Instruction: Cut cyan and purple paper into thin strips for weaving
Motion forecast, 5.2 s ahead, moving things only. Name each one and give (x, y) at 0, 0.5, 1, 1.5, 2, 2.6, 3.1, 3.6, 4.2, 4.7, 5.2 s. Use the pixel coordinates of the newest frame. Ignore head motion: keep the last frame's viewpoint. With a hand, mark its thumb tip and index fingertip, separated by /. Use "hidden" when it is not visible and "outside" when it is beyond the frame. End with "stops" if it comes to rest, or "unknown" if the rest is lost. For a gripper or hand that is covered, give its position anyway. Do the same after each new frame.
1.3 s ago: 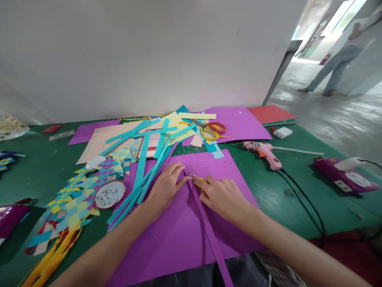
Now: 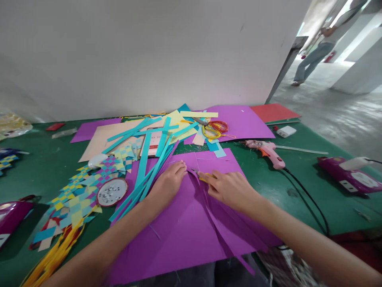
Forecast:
yellow utility knife: (205, 177) (205, 175) (205, 174) (206, 173) (208, 170) (207, 166) (206, 165) (209, 150) (215, 154) stops
bunch of purple paper strips: (220, 220) (225, 210) (225, 208) (226, 206) (225, 203) (224, 200) (226, 201) (226, 201) (226, 208) (213, 195) (195, 204)
left hand: (184, 172)/(190, 169) (187, 177)/(191, 171) (181, 176)/(190, 173) (189, 184)/(195, 173) (189, 187)/(195, 174) (190, 186)/(195, 174) (190, 186)/(195, 174) (189, 187)/(194, 171) (186, 182)/(190, 168) (180, 172)/(177, 156) (178, 169)/(180, 180)
right hand: (208, 185)/(199, 172) (210, 183)/(199, 171) (211, 182)/(199, 171) (212, 179)/(199, 170) (216, 175)/(200, 168) (211, 171)/(198, 165) (212, 169)/(197, 164) (212, 154)/(205, 145) (205, 188)/(209, 187) (200, 180)/(203, 186) (187, 176)/(199, 186)

